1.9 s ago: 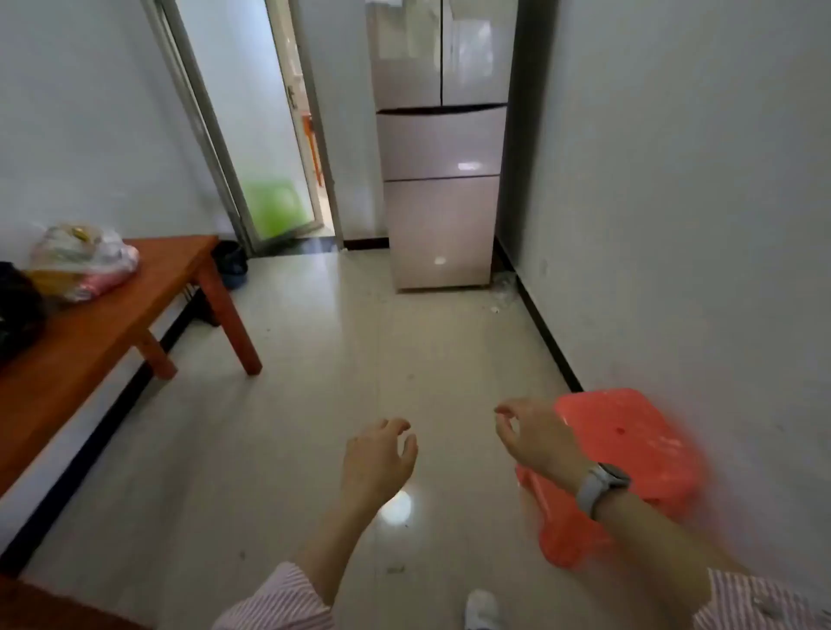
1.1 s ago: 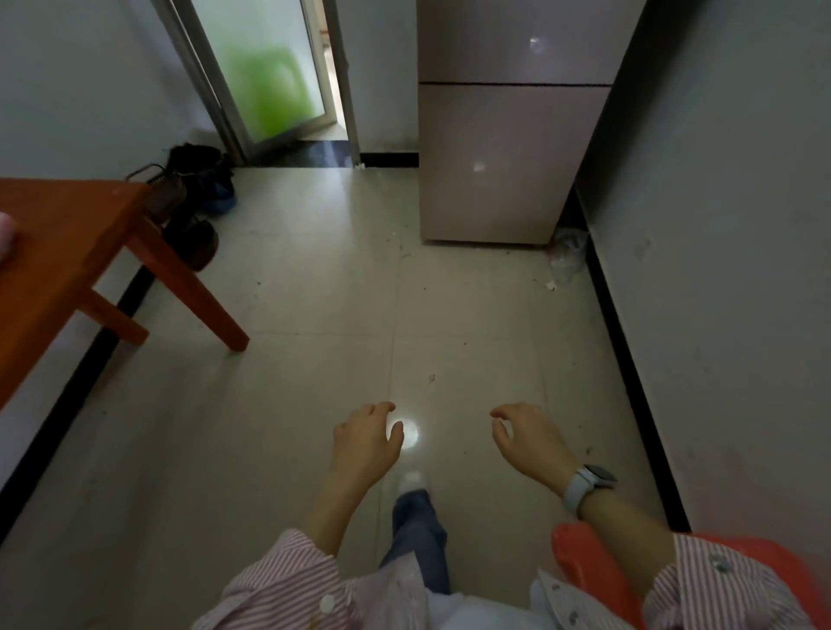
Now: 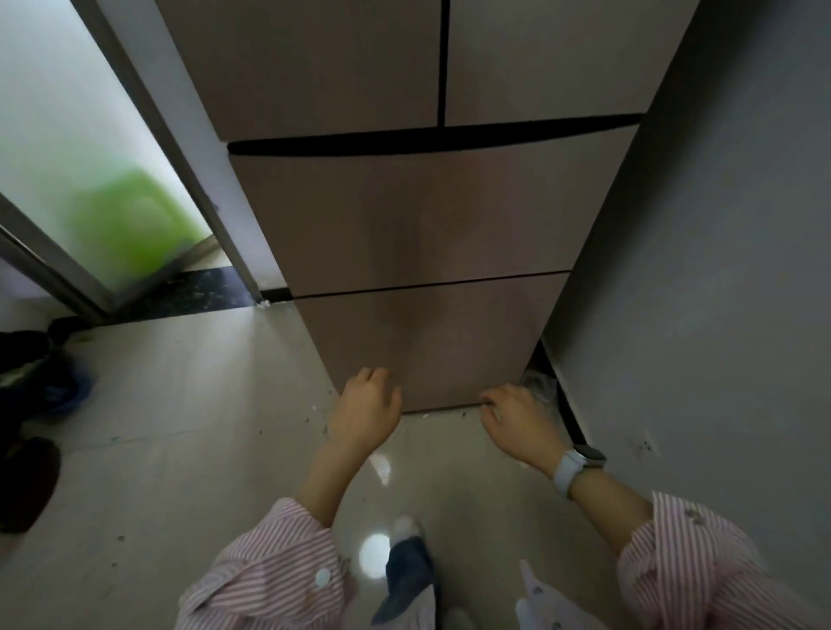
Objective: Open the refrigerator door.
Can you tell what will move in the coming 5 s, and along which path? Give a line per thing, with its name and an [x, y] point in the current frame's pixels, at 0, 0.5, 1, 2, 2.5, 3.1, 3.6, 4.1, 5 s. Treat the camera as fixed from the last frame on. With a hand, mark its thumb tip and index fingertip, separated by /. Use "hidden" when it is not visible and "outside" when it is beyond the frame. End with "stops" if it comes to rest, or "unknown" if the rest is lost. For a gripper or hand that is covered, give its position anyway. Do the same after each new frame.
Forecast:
left upper refrigerator door: [318, 65] [318, 65] outside outside outside outside stops
right upper refrigerator door: [558, 58] [558, 58] [558, 58] [558, 58] [558, 58] [558, 58] outside outside outside
left hand: [396, 393]/[388, 379] [408, 135]/[403, 145] [417, 104]/[403, 120] [231, 241]/[229, 246] [181, 216]/[107, 152] [286, 189]/[258, 140] [361, 185]/[311, 118] [511, 148]/[491, 85] [782, 166]/outside
right hand: [483, 410]/[481, 402] [481, 116]/[489, 77] [460, 107]/[474, 28] [369, 204]/[356, 136] [245, 182]/[201, 115] [419, 110]/[400, 79] [466, 67]/[459, 35] [578, 116]/[563, 75] outside

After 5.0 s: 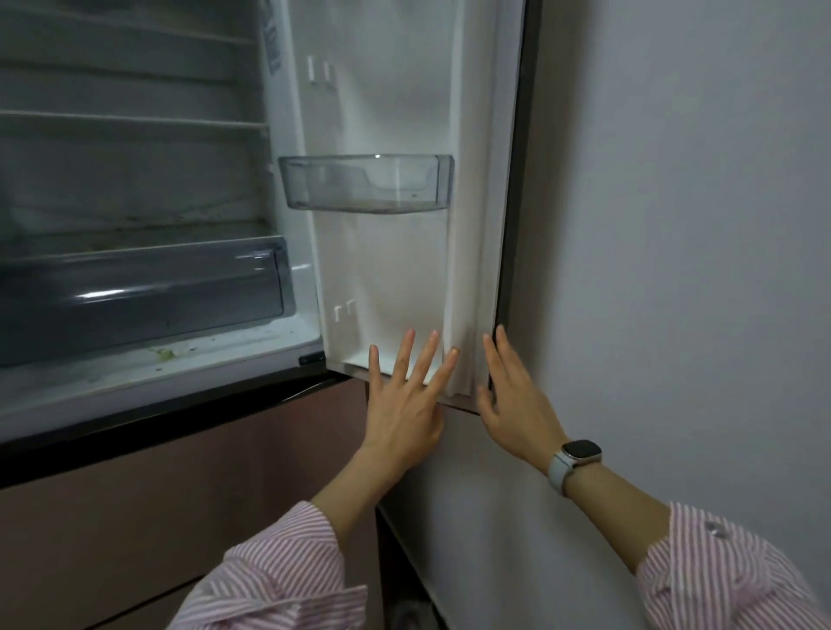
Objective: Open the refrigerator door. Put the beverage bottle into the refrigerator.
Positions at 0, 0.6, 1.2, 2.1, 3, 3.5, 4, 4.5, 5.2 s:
right upper refrigerator door: [409, 195] [303, 296] stops
left hand: [432, 414]/[446, 352] outside unknown
right hand: [476, 384]/[486, 331] outside unknown

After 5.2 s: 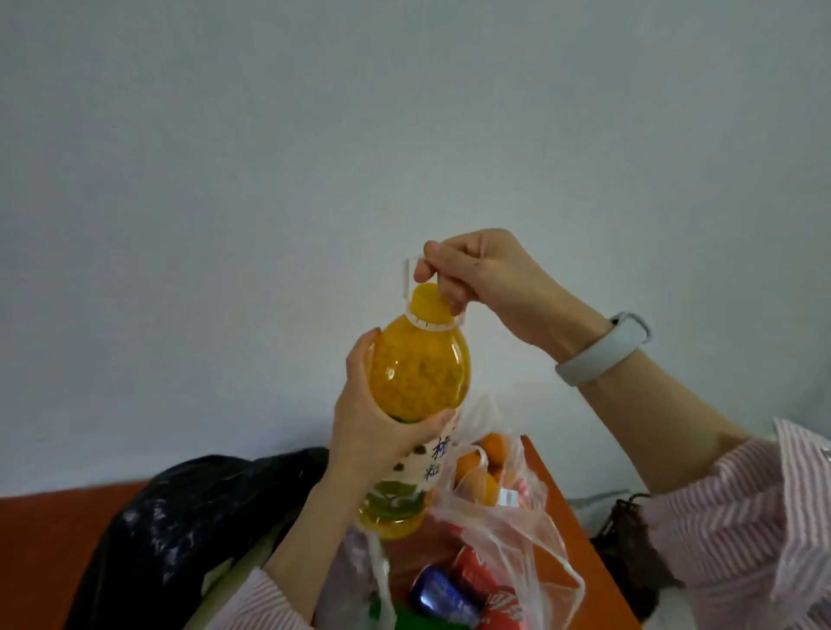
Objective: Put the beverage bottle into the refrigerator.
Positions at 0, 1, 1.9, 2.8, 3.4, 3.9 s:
large orange juice bottle: [409, 416] outside hidden hidden hidden hidden

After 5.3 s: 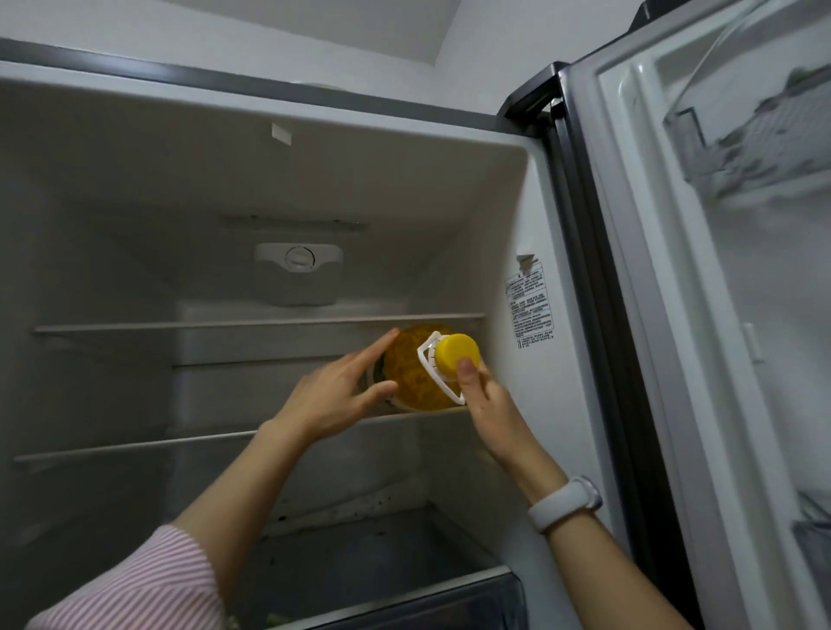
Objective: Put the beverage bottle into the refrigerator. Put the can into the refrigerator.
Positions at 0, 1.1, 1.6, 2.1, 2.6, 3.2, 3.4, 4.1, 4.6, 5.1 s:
large orange juice bottle: [418, 369] [400, 371] stops
left hand: [403, 382]/[397, 324] [350, 447]/[337, 395] outside unknown
right hand: [458, 358]/[448, 344] [414, 421]/[430, 377] outside unknown

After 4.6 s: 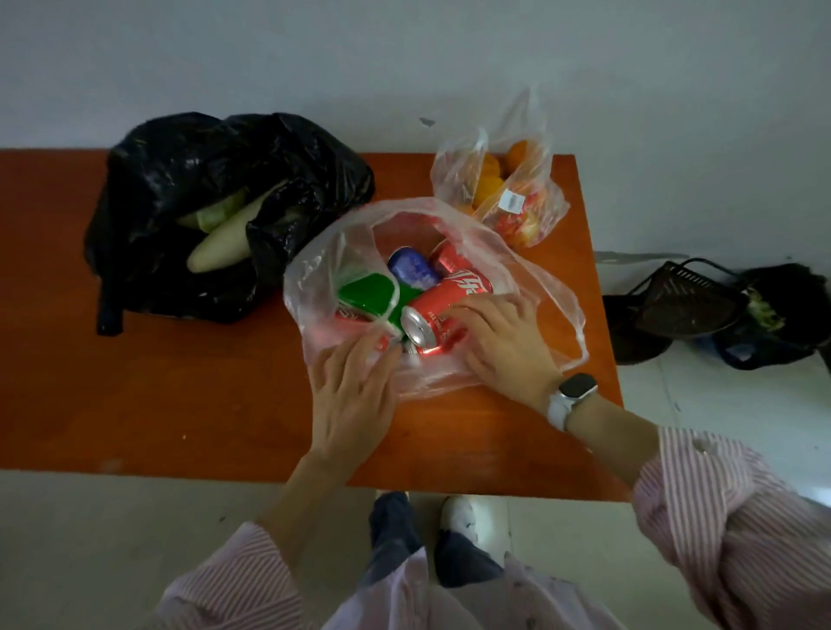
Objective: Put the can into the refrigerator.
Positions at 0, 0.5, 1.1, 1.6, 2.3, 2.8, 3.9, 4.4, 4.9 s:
red Coca-Cola can: [445, 309] [449, 300] [535, 286] [534, 314] [539, 329] [557, 324] hidden hidden hidden
red Coca-Cola can: [439, 346] [439, 346] [439, 346] [439, 346] [453, 346] [439, 325] hidden hidden hidden
clear plastic bag of drinks: [422, 299] [418, 302] [417, 310] [410, 317] hidden hidden hidden hidden hidden
left hand: [390, 367]/[394, 339] [394, 344]/[351, 268] [433, 310]/[412, 313] [465, 368]/[443, 317] [480, 363]/[455, 317] [470, 332]/[421, 278] unknown
right hand: [461, 341]/[451, 308] [434, 325]/[447, 269] [523, 293]/[566, 256] [525, 321]/[563, 285] [531, 338]/[565, 298] [586, 321]/[603, 308] unknown

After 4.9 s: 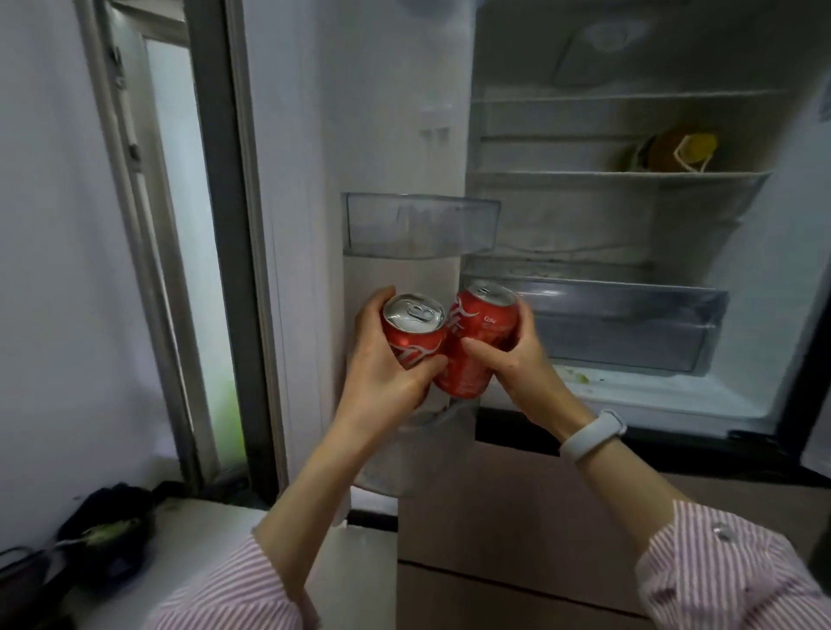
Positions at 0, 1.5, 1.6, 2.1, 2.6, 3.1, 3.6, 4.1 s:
red Coca-Cola can: [476, 338] [431, 381] [440, 381] [453, 381] [443, 391] hidden hidden hidden
red Coca-Cola can: [414, 340] [384, 401] [389, 399] [392, 409] [386, 413] hidden hidden hidden
left hand: [446, 360]/[400, 284] [410, 386]/[383, 365] [425, 390]/[389, 365] [423, 439]/[398, 395] outside unknown
right hand: [454, 349]/[486, 294] [436, 367]/[417, 334] [449, 368]/[431, 337] [463, 397]/[438, 368] outside unknown

